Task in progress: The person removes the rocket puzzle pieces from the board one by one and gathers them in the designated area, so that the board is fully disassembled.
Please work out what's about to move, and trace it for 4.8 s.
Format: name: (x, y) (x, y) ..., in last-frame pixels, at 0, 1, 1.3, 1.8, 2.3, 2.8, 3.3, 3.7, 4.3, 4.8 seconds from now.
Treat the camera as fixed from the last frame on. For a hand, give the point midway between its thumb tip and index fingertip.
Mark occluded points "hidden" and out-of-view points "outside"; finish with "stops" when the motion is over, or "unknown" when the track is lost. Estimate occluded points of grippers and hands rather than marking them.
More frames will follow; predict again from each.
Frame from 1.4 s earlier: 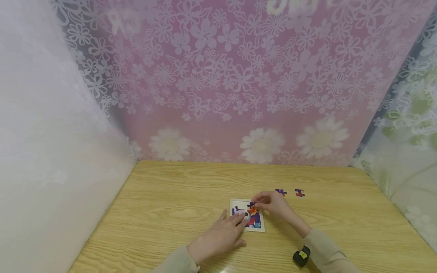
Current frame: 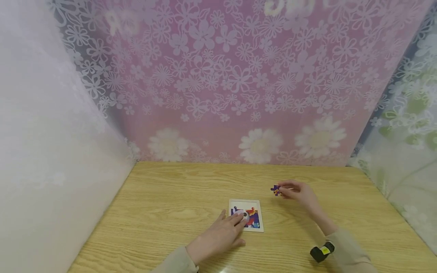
purple and orange corner puzzle piece: (277, 190) (310, 185) (315, 185) (316, 191) stops
right hand: (283, 185) (317, 181) (321, 181) (322, 187) (323, 190) (322, 188) (322, 177) (310, 174) (284, 177) (263, 185)

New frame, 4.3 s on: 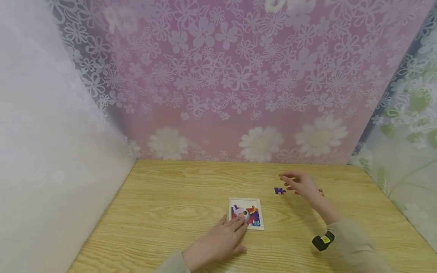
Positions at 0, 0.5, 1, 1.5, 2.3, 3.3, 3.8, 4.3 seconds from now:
purple and white edge puzzle piece: (236, 210) (236, 210) (236, 210) (236, 210) (236, 210) (238, 206) (243, 198) (257, 199)
right hand: (285, 176) (263, 184) (248, 196) (243, 205) (242, 206) (242, 198) (248, 191) (262, 191)

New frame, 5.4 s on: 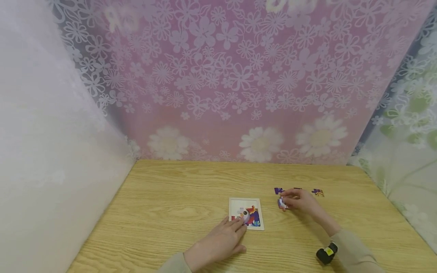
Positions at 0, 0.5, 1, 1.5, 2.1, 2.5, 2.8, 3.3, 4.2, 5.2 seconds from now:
white rocket window puzzle piece: (244, 213) (244, 213) (244, 213) (244, 213) (244, 213) (244, 213) (244, 213) (244, 213) (245, 212) (247, 204)
right hand: (286, 198) (285, 201) (286, 196) (284, 187) (265, 192) (258, 198) (255, 204) (253, 211) (253, 208) (254, 197)

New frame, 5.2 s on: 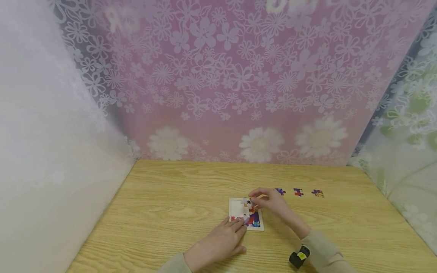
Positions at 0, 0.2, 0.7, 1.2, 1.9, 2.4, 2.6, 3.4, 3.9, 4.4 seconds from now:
white rocket window puzzle piece: (247, 205) (250, 200) (257, 200) (270, 198) (293, 198) (300, 204) stops
right hand: (254, 197) (256, 195) (264, 194) (278, 193) (301, 195) (306, 203) (307, 203) (309, 201) (306, 195) (292, 193)

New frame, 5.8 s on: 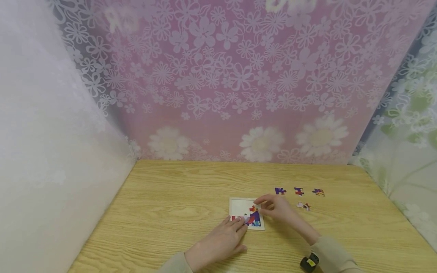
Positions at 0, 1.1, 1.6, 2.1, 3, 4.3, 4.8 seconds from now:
red, orange and blue puzzle piece: (255, 212) (254, 211) (254, 210) (256, 205) (279, 197) (322, 203) (324, 207)
right hand: (261, 207) (259, 206) (258, 206) (261, 199) (285, 192) (327, 197) (327, 200)

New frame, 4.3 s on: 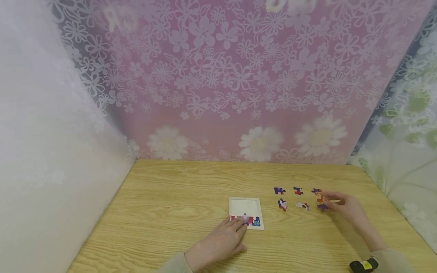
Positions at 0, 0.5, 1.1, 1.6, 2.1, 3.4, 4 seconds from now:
left hand: (252, 236) (252, 236) (251, 235) (250, 233) (245, 230) (235, 232) (235, 233)
right hand: (326, 197) (326, 200) (324, 193) (311, 187) (289, 186) (246, 211) (244, 218)

